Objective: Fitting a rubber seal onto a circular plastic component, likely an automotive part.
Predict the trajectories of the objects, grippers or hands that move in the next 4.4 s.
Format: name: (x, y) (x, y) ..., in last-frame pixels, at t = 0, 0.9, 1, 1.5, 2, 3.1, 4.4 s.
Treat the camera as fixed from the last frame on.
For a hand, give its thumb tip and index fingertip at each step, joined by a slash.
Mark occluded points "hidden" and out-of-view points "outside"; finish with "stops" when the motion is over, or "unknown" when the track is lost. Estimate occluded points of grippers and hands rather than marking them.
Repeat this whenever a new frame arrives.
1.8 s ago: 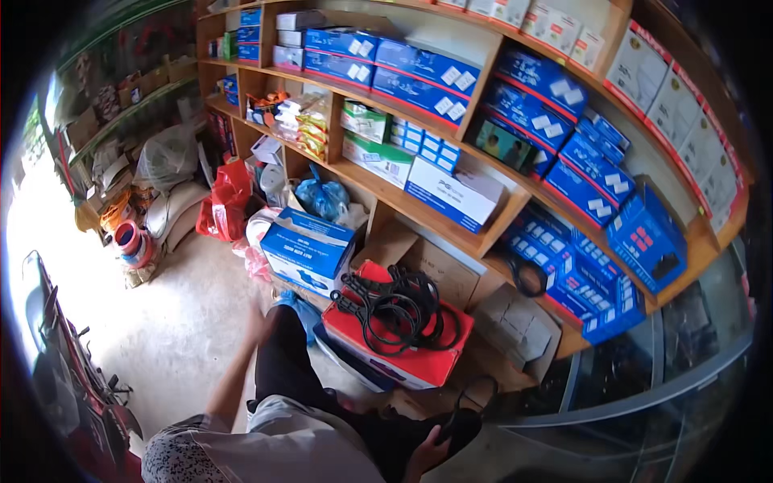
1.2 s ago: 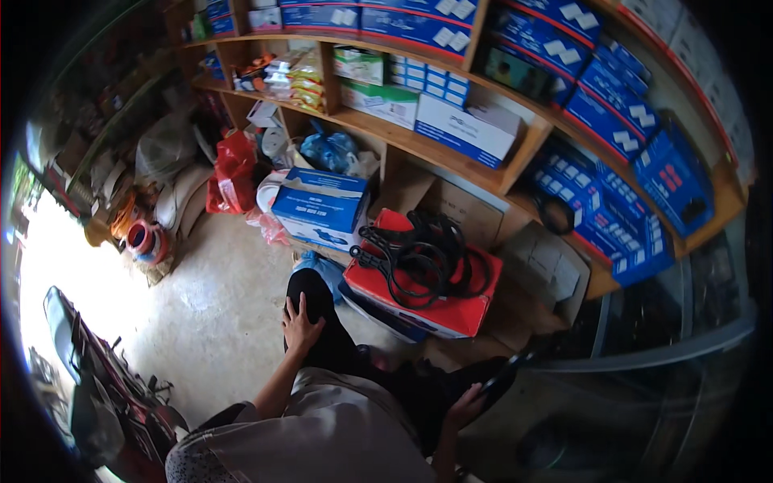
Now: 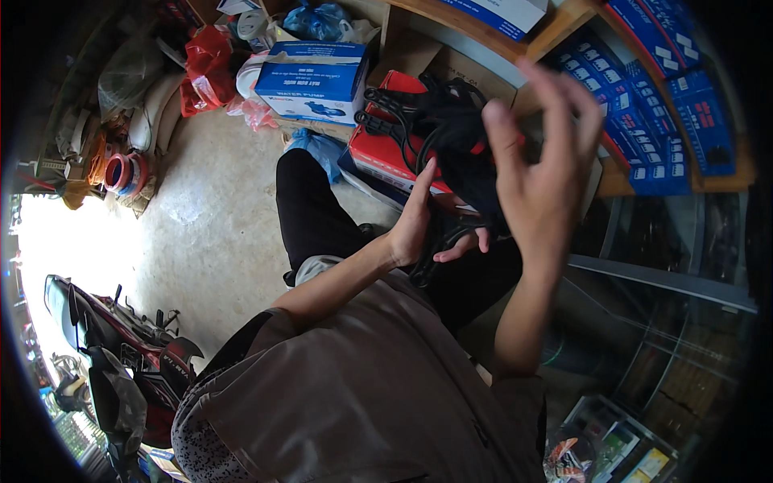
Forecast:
black plastic ring wrench: (457, 226) (527, 167) (537, 167) (429, 92) (528, 85) (504, 96) (466, 102)
black cloth: (469, 157) (585, 197) (608, 215) (634, 256) (561, 219) (519, 226) (468, 225)
left hand: (422, 156)/(490, 221) (471, 165)/(488, 189) (469, 151)/(485, 180) (477, 153)/(471, 164) (553, 162)/(535, 158) (544, 184)/(539, 180) (429, 96)/(494, 140)
right hand: (489, 110)/(525, 68) (643, 247)/(601, 233) (661, 282)/(654, 227) (660, 317)/(667, 257) (599, 263)/(601, 241) (514, 217)/(539, 190) (464, 197)/(473, 178)

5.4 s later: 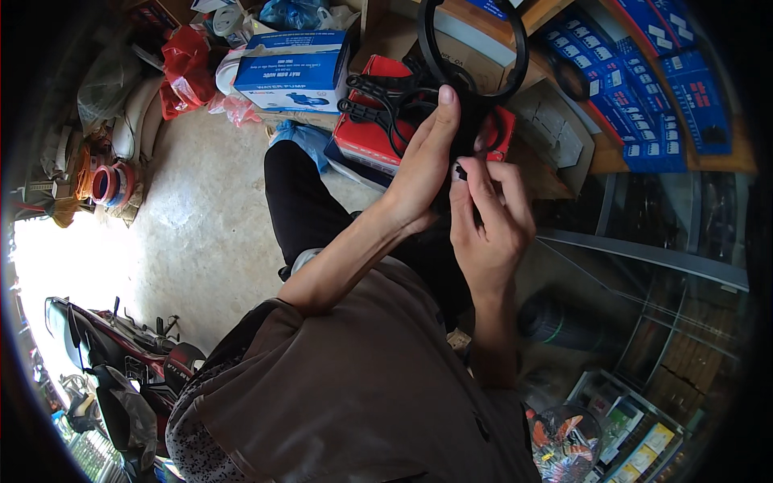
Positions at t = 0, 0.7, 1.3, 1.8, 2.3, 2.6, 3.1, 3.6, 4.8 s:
black plastic ring wrench: (471, 91) (478, 93) (468, 87) (482, 93) (480, 88) (459, 90) (469, 84) (464, 71) (485, 78)
black cloth: (457, 211) (459, 234) (451, 212) (455, 209) (457, 237) (465, 212) (450, 217) (449, 235) (475, 238)
left hand: (438, 83)/(492, 123) (428, 82)/(503, 131) (447, 85)/(476, 127) (452, 78)/(486, 115) (438, 71)/(498, 113) (438, 78)/(472, 121) (445, 75)/(480, 114) (426, 54)/(482, 98) (447, 65)/(503, 114)
right hand: (458, 180)/(463, 157) (491, 193)/(502, 181) (464, 170)/(471, 150) (466, 179)/(471, 165) (502, 198)/(501, 193) (467, 188)/(474, 171) (457, 182)/(462, 164) (463, 214)/(470, 199) (542, 204)/(536, 194)

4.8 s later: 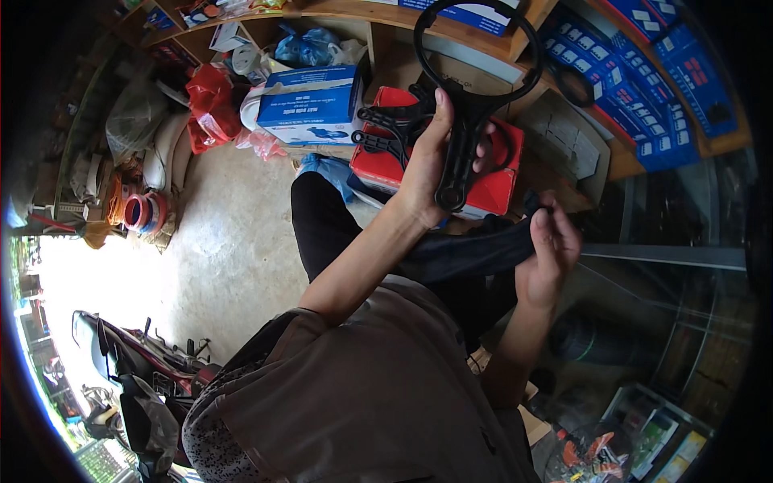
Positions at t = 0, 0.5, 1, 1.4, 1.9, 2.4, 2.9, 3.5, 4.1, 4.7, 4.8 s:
black plastic ring wrench: (471, 97) (507, 106) (568, 80) (559, 74) (568, 78) stops
black cloth: (473, 250) (476, 230) (474, 262) (484, 266) (481, 262) (449, 221) (508, 229) (506, 248) (435, 233) (449, 203) (453, 198)
black plastic ring wrench: hidden hidden hidden hidden hidden hidden (415, 131) (423, 137) (294, 147) (311, 155) (312, 154)
black plastic ring wrench: hidden hidden hidden hidden hidden (416, 158) (416, 158) (416, 158) (414, 157) (427, 138) (435, 132)
left hand: (430, 90)/(491, 128) (502, 120)/(501, 141) (555, 70)/(562, 57) (546, 58)/(552, 50) (505, 166)/(506, 155) (433, 225)/(432, 216) (391, 122)/(395, 107) (395, 140)/(397, 121) (290, 164)/(309, 170) (292, 173)/(320, 169) (291, 172)/(320, 167)
right hand: (536, 210)/(530, 201) (468, 238)/(469, 230) (505, 267)/(504, 263) (505, 271)/(505, 266) (505, 267)/(503, 255) (456, 233)/(462, 200) (555, 219)/(537, 188) (551, 232)/(536, 206) (431, 187)/(441, 196) (470, 158)/(465, 159) (478, 151)/(472, 154)

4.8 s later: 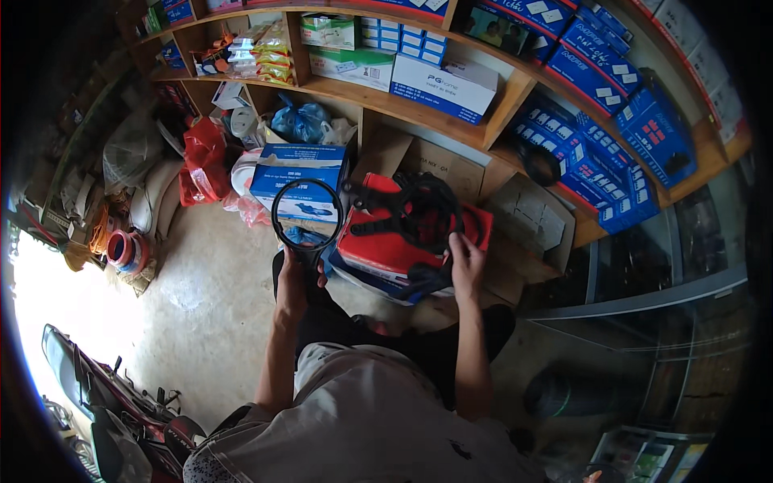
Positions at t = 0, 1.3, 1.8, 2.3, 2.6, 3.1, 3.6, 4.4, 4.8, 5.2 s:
black cloth: (429, 278) (430, 282) (408, 275) (384, 263) (428, 272) (447, 295) (421, 302) (439, 303) (422, 323) (409, 316)
black plastic ring wrench: (307, 232) (382, 219) (323, 224) (257, 194) (360, 207) (412, 217) (378, 193) (425, 226) (422, 233) (414, 230)
left hand: (287, 246)/(313, 245) (413, 258)/(412, 244) (357, 258)/(352, 264) (302, 223)/(295, 228) (391, 262)/(389, 247) (428, 277)/(419, 263) (411, 266)/(398, 258) (449, 297)/(440, 275) (425, 307)/(423, 283) (425, 302)/(419, 279)
right hand: (453, 236)/(446, 238) (465, 267)/(470, 246) (476, 252)/(473, 235) (493, 241)/(487, 217) (479, 248)/(471, 207) (536, 267)/(535, 241) (458, 307)/(471, 270) (462, 295)/(473, 286) (455, 309)/(458, 298) (430, 310)/(436, 297)

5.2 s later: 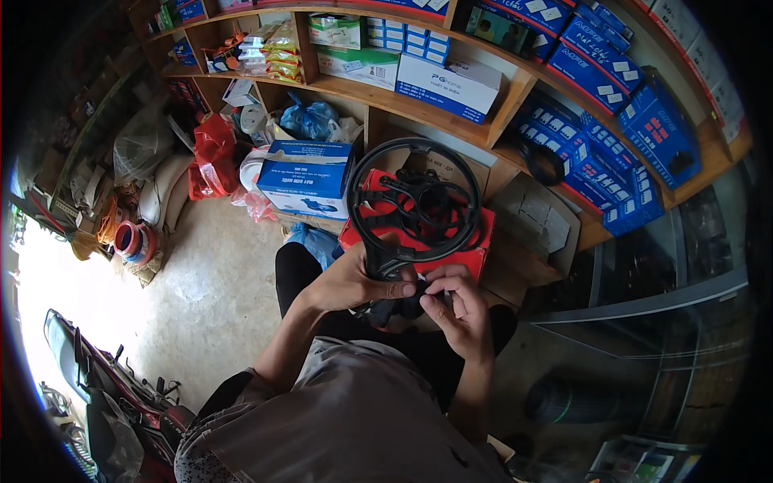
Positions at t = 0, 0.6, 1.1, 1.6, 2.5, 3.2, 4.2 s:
black cloth: (401, 307) (409, 319) (412, 314) (417, 306) (435, 306) (414, 301) (434, 296)
black plastic ring wrench: (407, 220) (424, 237) (424, 222) (409, 221) (384, 214) (385, 214) (360, 202)
left hand: (416, 292)/(412, 269) (425, 307)/(424, 283) (429, 292)/(423, 266) (427, 289)/(419, 268) (425, 274)/(417, 263) (418, 257)/(416, 257) (339, 234)/(406, 226)
right hand: (422, 301)/(429, 289) (430, 305)/(436, 298) (434, 290)/(434, 288) (440, 275)/(438, 275) (432, 282)/(436, 269) (423, 273)/(417, 274) (430, 269)/(436, 258)

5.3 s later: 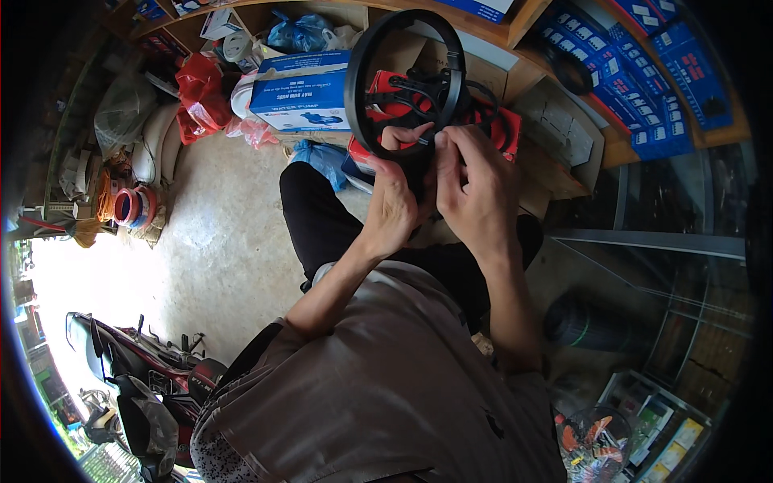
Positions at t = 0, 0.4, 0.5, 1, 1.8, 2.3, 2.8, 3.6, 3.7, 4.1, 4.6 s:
black cloth: (457, 187) (439, 189) (435, 185) (481, 206) (473, 196) (474, 178) (514, 168) (508, 193) (495, 193) (514, 186) (510, 200)
black plastic ring wrench: (407, 111) (388, 109) (383, 108) (408, 107) (419, 112) (414, 120) (431, 136) (434, 154) stops
left hand: (379, 151)/(428, 134) (350, 149)/(409, 140) (353, 146)/(414, 141) (345, 129)/(427, 148) (367, 142)/(431, 160) (357, 145)/(432, 148) (366, 153)/(437, 176) (370, 162)/(433, 207) (368, 159)/(429, 205) (372, 159)/(431, 195) (368, 151)/(425, 184)
right hand: (438, 144)/(440, 142) (425, 137)/(431, 143) (423, 136)/(430, 139) (489, 151)/(487, 146) (455, 151)/(462, 152) (468, 137)/(476, 138) (527, 125)/(525, 122) (503, 126)/(508, 130) (505, 122)/(510, 126) (501, 134)/(506, 143) (521, 133)/(509, 145)

